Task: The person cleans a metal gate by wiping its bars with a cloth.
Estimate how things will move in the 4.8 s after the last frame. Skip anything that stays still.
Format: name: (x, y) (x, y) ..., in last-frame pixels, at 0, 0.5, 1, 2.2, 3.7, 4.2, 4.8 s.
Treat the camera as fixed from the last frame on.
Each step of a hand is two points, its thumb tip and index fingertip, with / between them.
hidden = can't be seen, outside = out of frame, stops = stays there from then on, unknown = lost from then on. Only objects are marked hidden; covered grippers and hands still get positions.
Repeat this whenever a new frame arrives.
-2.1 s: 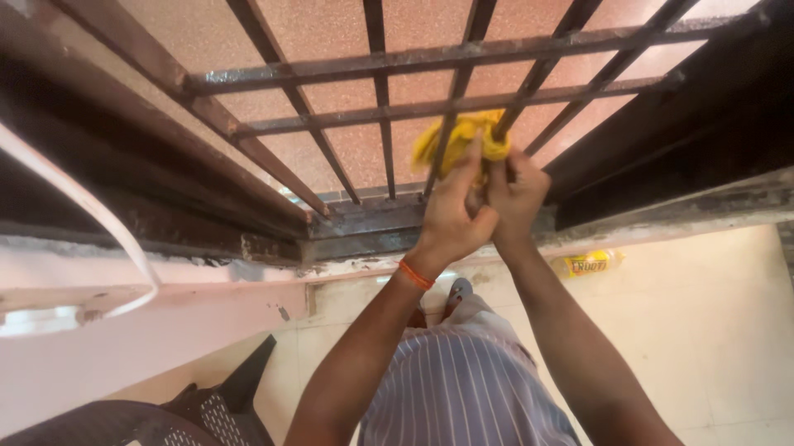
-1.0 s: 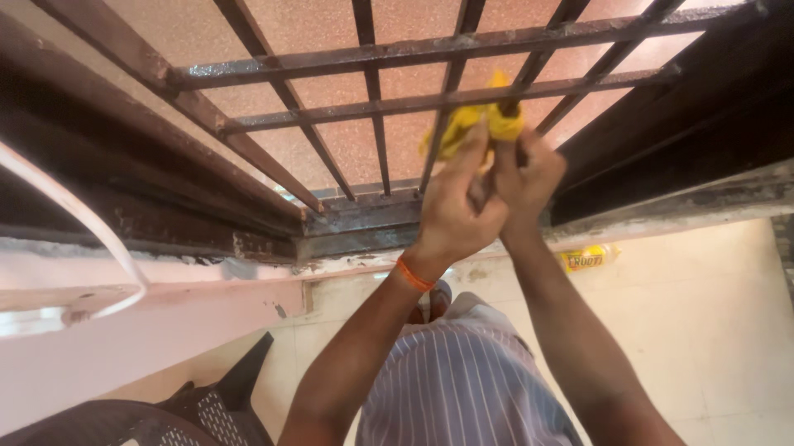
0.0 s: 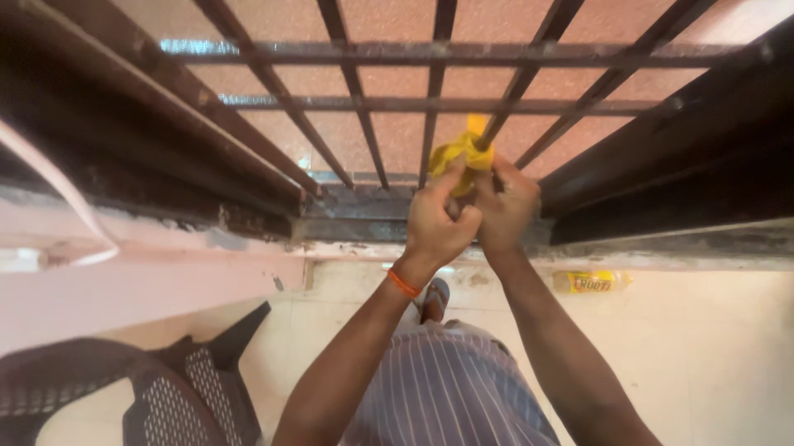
yellow cloth: (463, 152) (464, 132) (467, 122) (472, 136) (508, 121) (476, 102) (402, 160)
left hand: (470, 207)/(463, 152) (466, 200)/(463, 146) (479, 186)/(480, 126) (474, 179)/(472, 134) (514, 174)/(493, 127) (499, 133)/(487, 109) (398, 204)/(395, 180)
right hand: (477, 158)/(481, 146) (486, 142)/(486, 130) (497, 132)/(491, 122) (492, 143)/(490, 137) (534, 142)/(550, 114) (515, 128)/(522, 108) (427, 192)/(429, 182)

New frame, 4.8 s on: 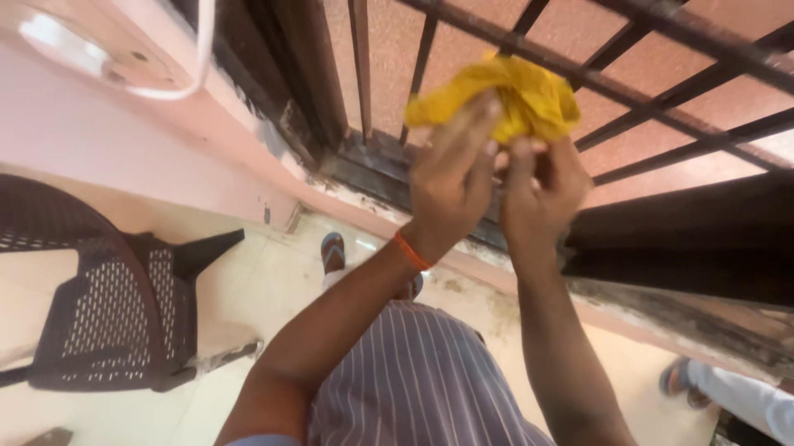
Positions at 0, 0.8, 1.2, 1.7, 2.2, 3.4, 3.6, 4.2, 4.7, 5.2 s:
yellow cloth: (509, 95) (481, 63) (462, 48) (325, 74) (333, 58) (345, 94) (346, 100) (349, 125) (356, 124) (344, 113)
left hand: (486, 144)/(495, 115) (466, 76)/(462, 32) (453, 68)/(452, 42) (347, 83)/(320, 54) (337, 58)/(296, 29) (351, 92)/(323, 65) (353, 98)/(329, 80) (346, 116)/(341, 107) (352, 133)/(345, 118) (352, 126)/(346, 102)
right hand: (519, 143)/(522, 134) (467, 118)/(475, 90) (432, 243)/(429, 224) (441, 267)/(441, 251) (419, 282)/(413, 265) (471, 299)/(472, 293) (469, 300)/(471, 292) (474, 299)/(475, 294) (419, 217)/(415, 195) (355, 128)/(355, 99)

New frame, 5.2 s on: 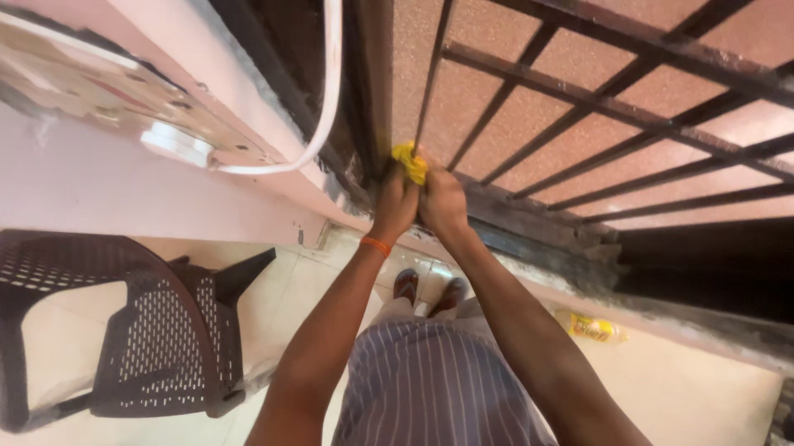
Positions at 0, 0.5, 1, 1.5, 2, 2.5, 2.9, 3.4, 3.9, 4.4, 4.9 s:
yellow cloth: (409, 162) (429, 190) (461, 169) (452, 164) (442, 165) (485, 176) (488, 178) (523, 134) (524, 133) (531, 137) (545, 124)
left hand: (416, 174)/(411, 152) (426, 206)/(415, 176) (458, 181)/(449, 140) (447, 172)/(442, 142) (440, 170)/(448, 150) (483, 193)/(485, 162) (480, 187)/(485, 166) (509, 165)/(512, 134) (509, 155)/(508, 147) (512, 154)/(515, 134) (522, 145)/(528, 124)
right hand: (420, 177)/(420, 151) (457, 198)/(465, 188) (472, 204)/(479, 193) (450, 183)/(473, 155) (463, 187)/(462, 162) (495, 193)/(500, 177) (495, 193)/(507, 170) (518, 165)/(542, 134) (519, 149)/(533, 136) (529, 149)/(536, 135) (537, 140)/(554, 119)

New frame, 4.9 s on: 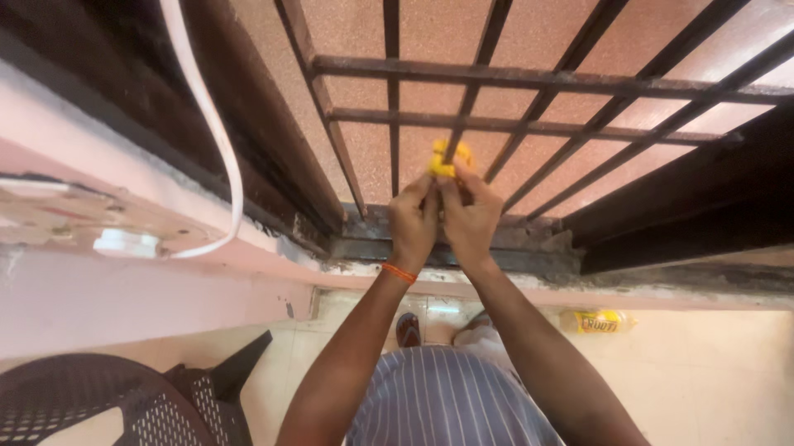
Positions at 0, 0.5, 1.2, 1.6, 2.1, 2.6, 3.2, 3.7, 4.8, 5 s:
yellow cloth: (447, 159) (452, 143) (463, 148) (471, 104) (395, 97) (420, 104) (415, 112) (452, 120) (437, 130) (457, 136)
left hand: (437, 180)/(435, 163) (443, 159)/(443, 141) (437, 166)/(431, 153) (456, 129)/(454, 111) (399, 134)/(392, 106) (427, 141)/(429, 104) (437, 142)/(436, 109) (466, 146)/(472, 120) (473, 159)/(483, 120) (502, 160)/(509, 123)
right hand: (445, 173)/(451, 153) (452, 154)/(459, 131) (493, 163)/(521, 160) (482, 115)/(490, 98) (415, 141)/(412, 111) (459, 138)/(452, 113) (461, 150)/(452, 114) (481, 171)/(476, 150) (493, 165)/(492, 114) (524, 174)/(518, 120)

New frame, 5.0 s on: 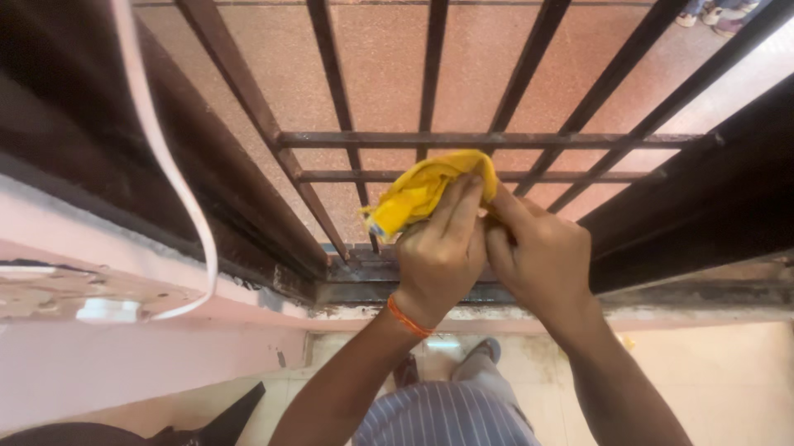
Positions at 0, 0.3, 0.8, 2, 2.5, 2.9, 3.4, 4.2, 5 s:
yellow cloth: (428, 186) (440, 175) (438, 190) (503, 187) (484, 185) (564, 182) (460, 181) (466, 186) (459, 147)
left hand: (472, 206)/(474, 173) (469, 205)/(476, 170) (470, 207)/(474, 183) (537, 212)/(547, 180) (514, 207)/(523, 178) (592, 212)/(606, 183) (493, 199)/(491, 177) (492, 214)/(495, 191) (501, 180)/(489, 139)
right hand: (494, 216)/(482, 169) (497, 210)/(492, 163) (494, 214)/(488, 168) (548, 220)/(554, 165) (538, 222)/(534, 162) (604, 223)/(606, 165) (504, 223)/(501, 162) (513, 230)/(511, 166) (521, 163)/(506, 116)

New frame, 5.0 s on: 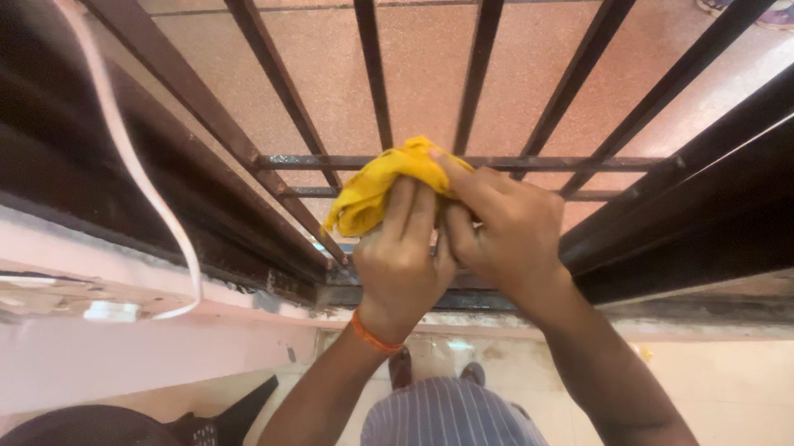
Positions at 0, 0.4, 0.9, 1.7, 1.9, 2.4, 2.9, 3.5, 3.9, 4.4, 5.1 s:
yellow cloth: (392, 177) (426, 187) (453, 183) (489, 181) (455, 181) (534, 178) (537, 183) (572, 185) (596, 186) (592, 188) (582, 188)
left hand: (440, 207)/(422, 169) (469, 219)/(456, 179) (498, 212)/(500, 178) (523, 209)/(530, 179) (488, 205)/(487, 182) (578, 202)/(596, 174) (586, 207)/(598, 178) (609, 224)/(637, 184) (629, 226)/(662, 174) (623, 228)/(655, 170) (610, 226)/(645, 169)
right hand: (453, 192)/(430, 149) (490, 199)/(481, 156) (520, 197)/(518, 154) (549, 201)/(551, 152) (511, 202)/(510, 153) (592, 198)/(602, 154) (607, 201)/(614, 150) (625, 208)/(657, 162) (645, 209)/(687, 162) (631, 211)/(684, 158) (620, 208)/(673, 143)

